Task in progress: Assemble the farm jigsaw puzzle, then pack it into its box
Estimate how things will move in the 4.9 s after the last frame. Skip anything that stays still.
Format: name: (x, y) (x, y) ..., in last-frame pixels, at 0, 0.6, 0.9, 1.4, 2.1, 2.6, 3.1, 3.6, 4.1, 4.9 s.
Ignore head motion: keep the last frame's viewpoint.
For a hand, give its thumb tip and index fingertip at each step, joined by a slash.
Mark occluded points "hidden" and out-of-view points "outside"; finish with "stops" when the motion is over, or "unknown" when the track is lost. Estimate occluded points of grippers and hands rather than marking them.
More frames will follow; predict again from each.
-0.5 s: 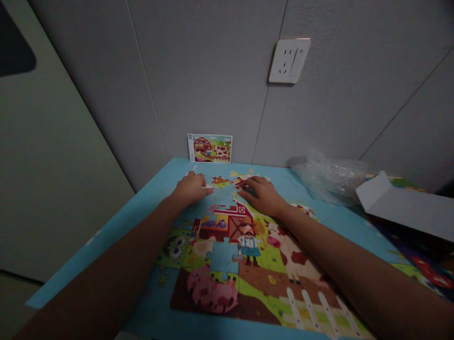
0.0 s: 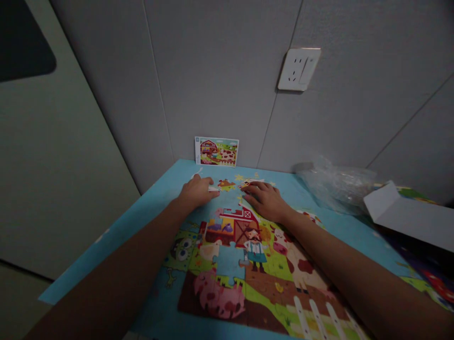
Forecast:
red barn window puzzle piece: (246, 186) (258, 189) (252, 188) (241, 199) (235, 200) (235, 220) (218, 209) (213, 211) stops
left hand: (219, 193)/(213, 184) (215, 197)/(205, 188) (218, 188)/(218, 184) (232, 190)/(233, 187) (231, 199)/(229, 200) (232, 213)/(225, 215) (214, 202)/(208, 206) (215, 215)/(207, 210) (221, 210)/(208, 200) (224, 197)/(217, 185)
right hand: (247, 196)/(243, 190) (256, 192)/(259, 181) (255, 191)/(256, 179) (246, 194)/(241, 189) (250, 189)/(246, 193) (246, 198)/(256, 213) (247, 196)/(253, 211) (247, 196)/(252, 211) (259, 185)/(257, 198) (285, 177)/(274, 186)

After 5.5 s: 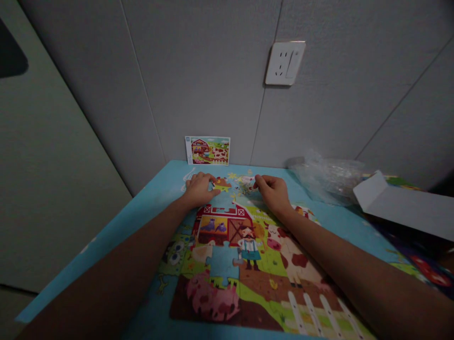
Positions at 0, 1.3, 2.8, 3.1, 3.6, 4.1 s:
barn roof puzzle piece with pale sky: hidden hidden (222, 198) (227, 197) (224, 202) (211, 201)
brown and green puzzle piece: (221, 184) (220, 254) stops
left hand: (219, 190)/(216, 182) (230, 188)/(227, 197) (227, 189)/(226, 188) (236, 195)/(235, 193) (229, 211)/(226, 198) (209, 193)/(205, 199)
right hand: (256, 176)/(254, 189) (230, 247)/(237, 253) (244, 187)/(260, 203) (244, 184)/(258, 198) stops

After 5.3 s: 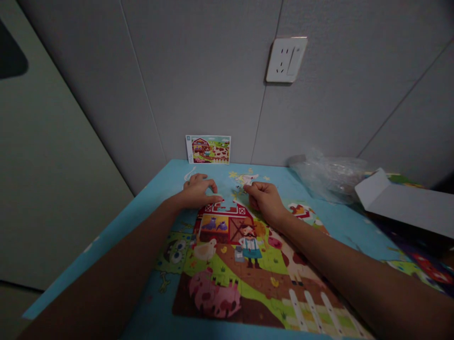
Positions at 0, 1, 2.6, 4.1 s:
clear glossy plastic bag: (337, 177) (337, 177) (275, 158) (261, 159)
crumpled translucent plastic bag: (313, 171) (313, 171) (325, 169) (308, 173)
left hand: (222, 200)/(215, 192) (216, 203)/(210, 193) (216, 200)/(209, 192) (230, 227)/(225, 202)
right hand: (243, 186)/(257, 199) (259, 179)/(264, 182) (291, 171)/(313, 152) (249, 232)/(232, 215)

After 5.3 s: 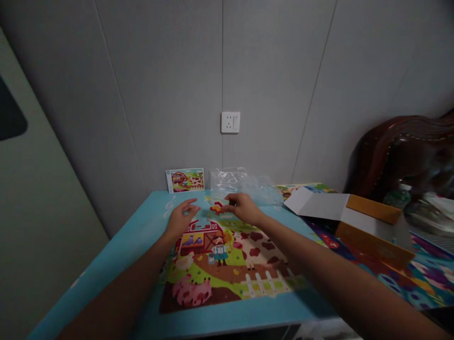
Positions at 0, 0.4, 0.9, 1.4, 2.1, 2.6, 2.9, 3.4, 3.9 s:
red and orange roof puzzle piece: (218, 207) (204, 213) (203, 219) (207, 225) stops
crumpled translucent plastic bag: (262, 191) (262, 191) (262, 191) (262, 191) (262, 191) (262, 191) (262, 191) (285, 139) (288, 177)
left hand: (197, 209)/(196, 201) (203, 215)/(205, 202) (199, 217)/(203, 209) (201, 222)/(203, 215) (201, 224)/(205, 220) (200, 225)/(204, 216) (192, 219)/(193, 210) stops
right hand: (225, 210)/(226, 209) (208, 210)/(214, 217) (209, 215)/(214, 221) (208, 219)/(206, 214) (208, 222)/(208, 224) (211, 218)/(211, 221) (244, 190)/(246, 174) (284, 157)/(285, 147) (269, 182)/(272, 177)

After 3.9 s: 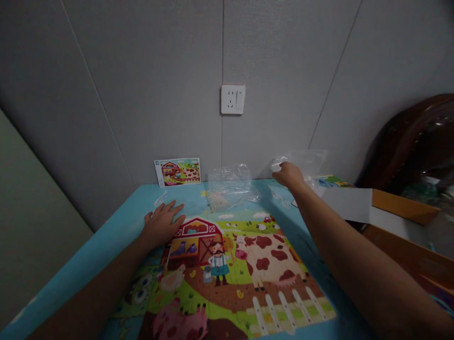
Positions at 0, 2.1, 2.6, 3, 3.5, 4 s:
orange cardboard puzzle box: (401, 227) (284, 132) (147, 208) (179, 192) (221, 189) (221, 188)
left hand: (183, 215)/(183, 205) (182, 203)/(187, 196) unknown
right hand: (277, 174)/(281, 168) (314, 116)/(302, 116) (146, 236)/(139, 185) (197, 213)/(187, 212) (224, 204)/(221, 206) (228, 227)/(227, 223)

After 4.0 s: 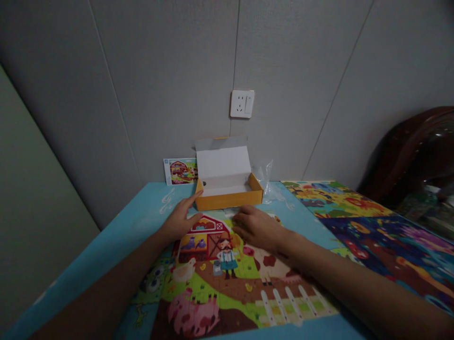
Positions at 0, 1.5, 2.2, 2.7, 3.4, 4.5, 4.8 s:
barn roof puzzle piece with pale sky: (201, 219) (201, 219) (201, 219) (201, 219) (189, 224) (201, 227) (203, 226)
clear glossy plastic bag: (265, 182) (265, 182) (287, 186) stops
orange cardboard puzzle box: (228, 188) (217, 191) (220, 193) stops
left hand: (201, 214)/(201, 194) (189, 203)/(185, 204) (191, 205)/(186, 199) (188, 234)/(180, 225) (191, 225)/(181, 218) (205, 226)/(205, 222) (207, 228)/(201, 225)
right hand: (235, 225)/(233, 222) (261, 196)/(262, 197) (298, 190)/(292, 184) (224, 226)/(218, 227) (224, 225)/(217, 225) (208, 233)/(215, 221) (212, 230)/(216, 219)

